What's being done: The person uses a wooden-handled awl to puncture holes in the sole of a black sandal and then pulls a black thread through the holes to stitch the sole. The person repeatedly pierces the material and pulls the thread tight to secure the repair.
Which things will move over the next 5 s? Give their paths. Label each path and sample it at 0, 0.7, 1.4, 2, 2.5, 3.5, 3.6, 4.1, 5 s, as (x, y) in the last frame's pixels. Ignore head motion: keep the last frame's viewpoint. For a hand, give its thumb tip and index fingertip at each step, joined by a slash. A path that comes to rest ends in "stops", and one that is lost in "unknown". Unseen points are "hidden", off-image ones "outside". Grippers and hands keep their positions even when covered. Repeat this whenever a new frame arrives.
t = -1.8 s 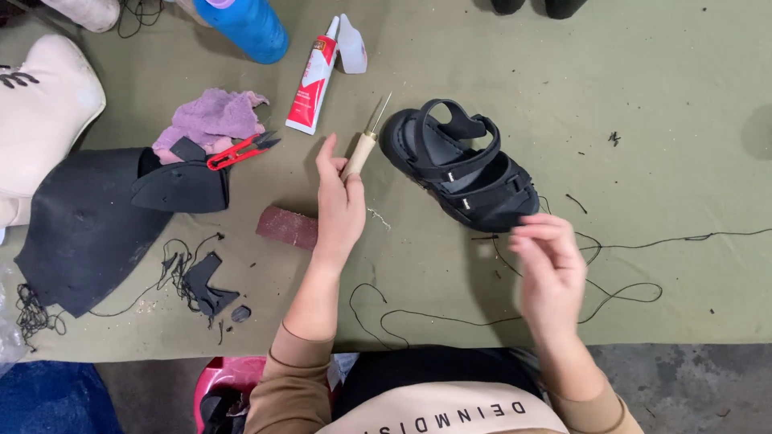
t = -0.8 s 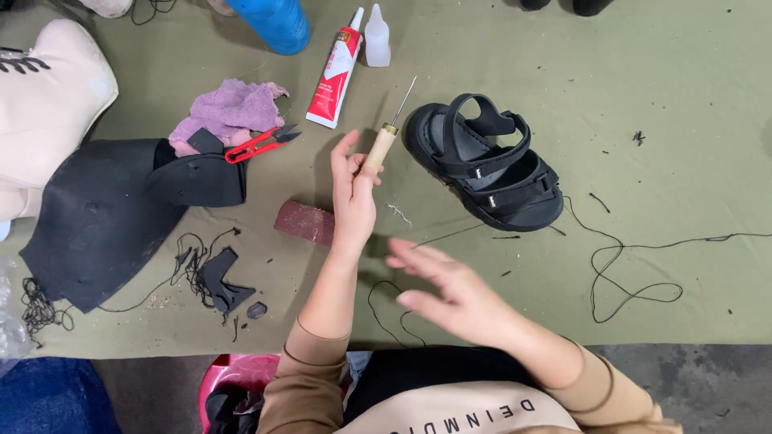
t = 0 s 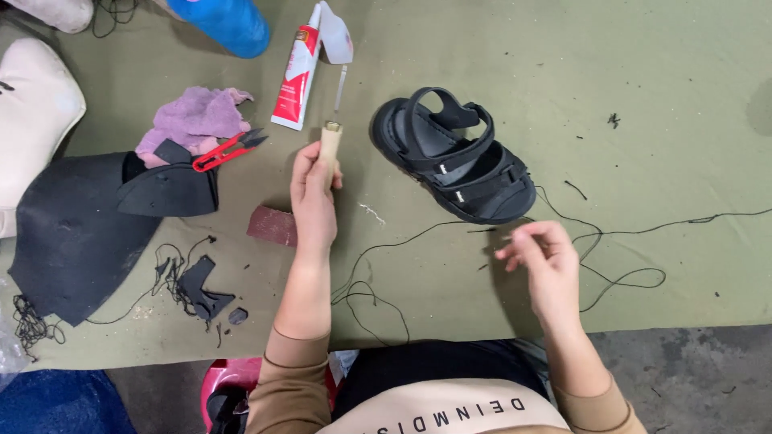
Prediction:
wooden-handled awl: (330, 137) (469, 214) (490, 207) (491, 206) (492, 206) (499, 203) (498, 203) (492, 206) (339, 186)
left hand: (323, 162)/(327, 145) (465, 229)/(457, 208) (481, 219)/(470, 209) (484, 220)/(473, 208) (482, 219)/(473, 209) (486, 209)/(496, 198) (489, 207)/(495, 200) (484, 214)/(489, 196) (332, 201)/(334, 174)
right hand: (519, 234)/(521, 230) (525, 222)/(525, 201) (529, 221)/(526, 204) (530, 220)/(528, 201) (529, 220)/(528, 201) (529, 221)/(530, 198) (529, 221)/(530, 198) (528, 220)/(528, 200) (649, 199)/(656, 195)

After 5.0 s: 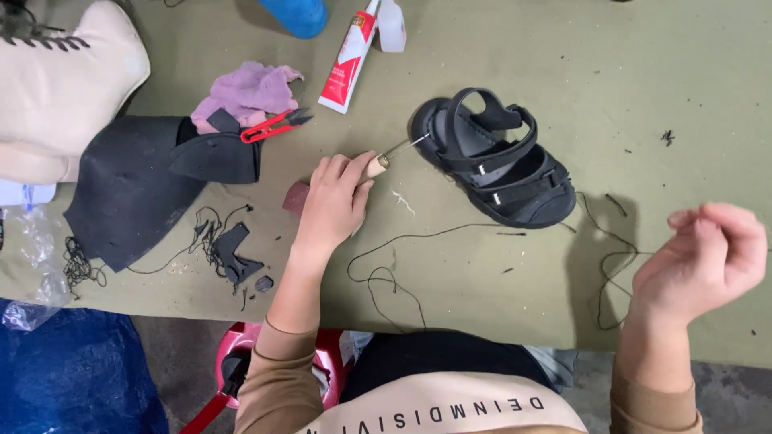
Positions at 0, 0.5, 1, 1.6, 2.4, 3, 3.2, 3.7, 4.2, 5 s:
wooden-handled awl: (375, 168) (489, 221) (530, 207) (528, 205) (532, 206) (530, 209) (530, 209) (535, 208) (555, 208) (560, 214)
left hand: (366, 182)/(372, 155) (480, 232)/(466, 224) (521, 217)/(500, 217) (521, 215)/(499, 214) (521, 220)/(504, 211) (517, 222)/(503, 208) (518, 222)/(504, 208) (520, 217)/(507, 205) (532, 212)/(519, 210) (531, 223)/(526, 216)
right hand: (695, 219)/(705, 215) (537, 241)/(555, 211) (534, 243)/(561, 208) (536, 242)/(559, 209) (537, 240)/(561, 208) (536, 241)/(562, 208) (536, 241)/(561, 208) (537, 242)/(562, 209) (533, 254)/(569, 206) (530, 261)/(566, 211)

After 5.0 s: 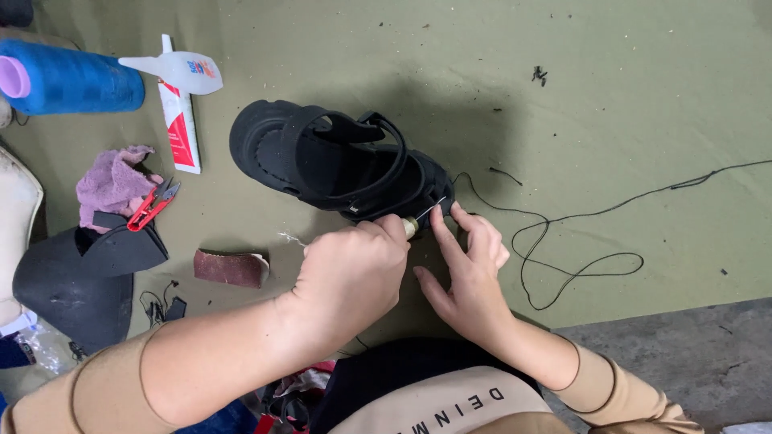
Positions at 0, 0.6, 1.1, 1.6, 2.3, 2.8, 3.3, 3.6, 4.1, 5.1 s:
wooden-handled awl: (408, 228) (412, 221) (403, 215) (403, 213) (396, 210) (376, 216) (358, 250) (357, 248) (357, 254) (363, 236)
black sandal: (345, 163) (344, 159) (343, 156) (345, 155) (347, 158) (353, 160) (335, 186) (339, 186) (336, 190) (349, 180)
left hand: (372, 253)/(369, 244) (377, 246)/(385, 242) (396, 231)/(375, 228) (397, 228)/(374, 224) (392, 218)/(372, 222) (374, 228)/(353, 224) (364, 268)/(341, 257) (358, 259)/(339, 243) (347, 248)/(345, 274) (356, 258)/(333, 244)
right hand: (419, 270)/(434, 207) (421, 272)/(435, 209) (424, 272)/(433, 208) (424, 272)/(433, 208) (420, 275)/(431, 209) (429, 266)/(432, 213) (395, 239)/(432, 196) (392, 225)/(398, 204) (392, 230)/(394, 215) (397, 223)/(400, 201)

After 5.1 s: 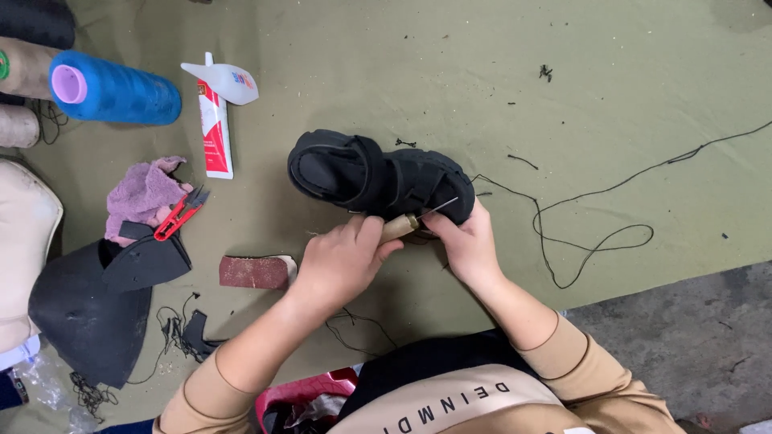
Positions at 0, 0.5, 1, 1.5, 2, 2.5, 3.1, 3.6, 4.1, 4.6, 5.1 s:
wooden-handled awl: (401, 225) (405, 219) (412, 211) (426, 212) (421, 185) (420, 197) (385, 205) (410, 229) (411, 256) (421, 241) (431, 231)
black sandal: (381, 177) (392, 171) (398, 166) (396, 157) (402, 149) (402, 143) (378, 151) (396, 186) (394, 209) (389, 207) (398, 197)
left hand: (395, 245)/(371, 235) (401, 235)/(368, 233) (403, 215)/(380, 219) (412, 199)/(400, 249) (417, 198)/(380, 193) (411, 203)/(380, 199) (393, 229)/(364, 221) (410, 257)/(387, 237) (397, 265)/(395, 290) (419, 265)/(400, 248) (431, 253)/(404, 254)
right hand: (428, 214)/(430, 194) (424, 210)/(437, 171) (426, 219)/(426, 197) (434, 212)/(445, 225) (436, 208)/(434, 208) (513, 181)/(499, 132) (456, 198)/(466, 106) (442, 231)/(459, 126) (439, 252)/(445, 179) (439, 256)/(449, 175) (455, 230)/(453, 148)

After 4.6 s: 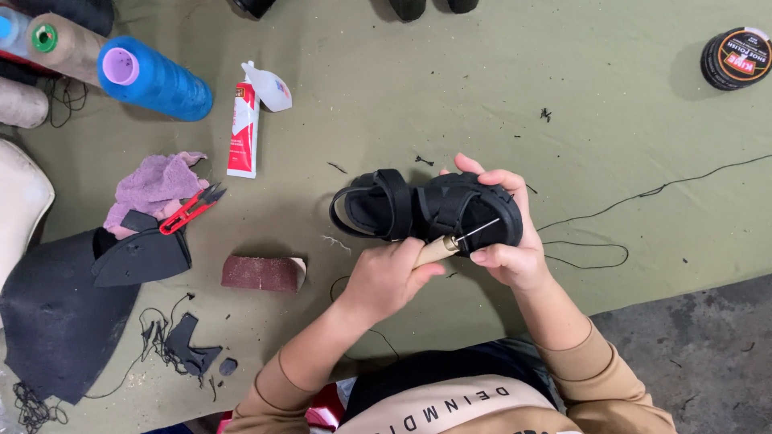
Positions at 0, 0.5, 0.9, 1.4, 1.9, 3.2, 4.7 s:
wooden-handled awl: (440, 248) (448, 241) (446, 238) (446, 231) (445, 227) (457, 208) (478, 199)
black sandal: (427, 207) (429, 203) (432, 200) (434, 197) (431, 197) (434, 186) (432, 183)
left hand: (440, 269)/(418, 254) (449, 260)/(420, 261) (448, 257)/(420, 261) (447, 248)/(420, 248) (444, 242)/(415, 228) (456, 214)/(428, 218) (476, 206)/(448, 211)
right hand: (469, 254)/(485, 181) (478, 235)/(481, 163) (477, 230)/(485, 170) (480, 230)/(488, 168) (467, 231)/(486, 180) (472, 224)/(482, 172) (475, 227)/(487, 175)

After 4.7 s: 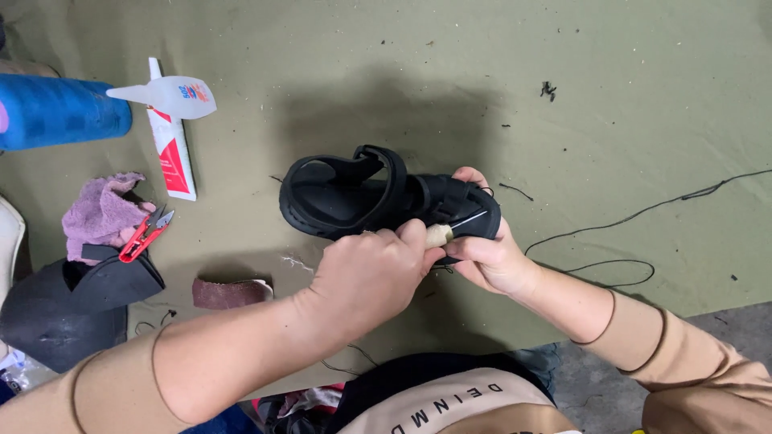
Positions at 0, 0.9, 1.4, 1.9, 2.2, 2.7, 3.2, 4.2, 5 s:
wooden-handled awl: (437, 235) (403, 280) (401, 283) (402, 279) (406, 266) (433, 232) (448, 221) (383, 281) (387, 287)
black sandal: (390, 201) (371, 229) (369, 232) (372, 228) (374, 216) (389, 184) (392, 182) (353, 233) (354, 235)
long black thread: (536, 244) (536, 244) (536, 244) (536, 244) (536, 244) (536, 244) (536, 244) (536, 244) (626, 219)
left hand: (433, 248)/(400, 251) (396, 299)/(381, 275) (391, 297)/(382, 284) (395, 298)/(371, 296) (400, 288)/(371, 280) (421, 252)/(394, 258) (437, 240)/(405, 244) (383, 306)/(360, 278) (386, 305)/(358, 290)
right hand: (443, 255)/(461, 185) (421, 273)/(436, 214) (418, 277)/(433, 221) (422, 273)/(431, 205) (422, 268)/(429, 181) (445, 243)/(450, 162) (450, 237)/(456, 154) (422, 316)/(412, 191) (709, 269)/(677, 265)

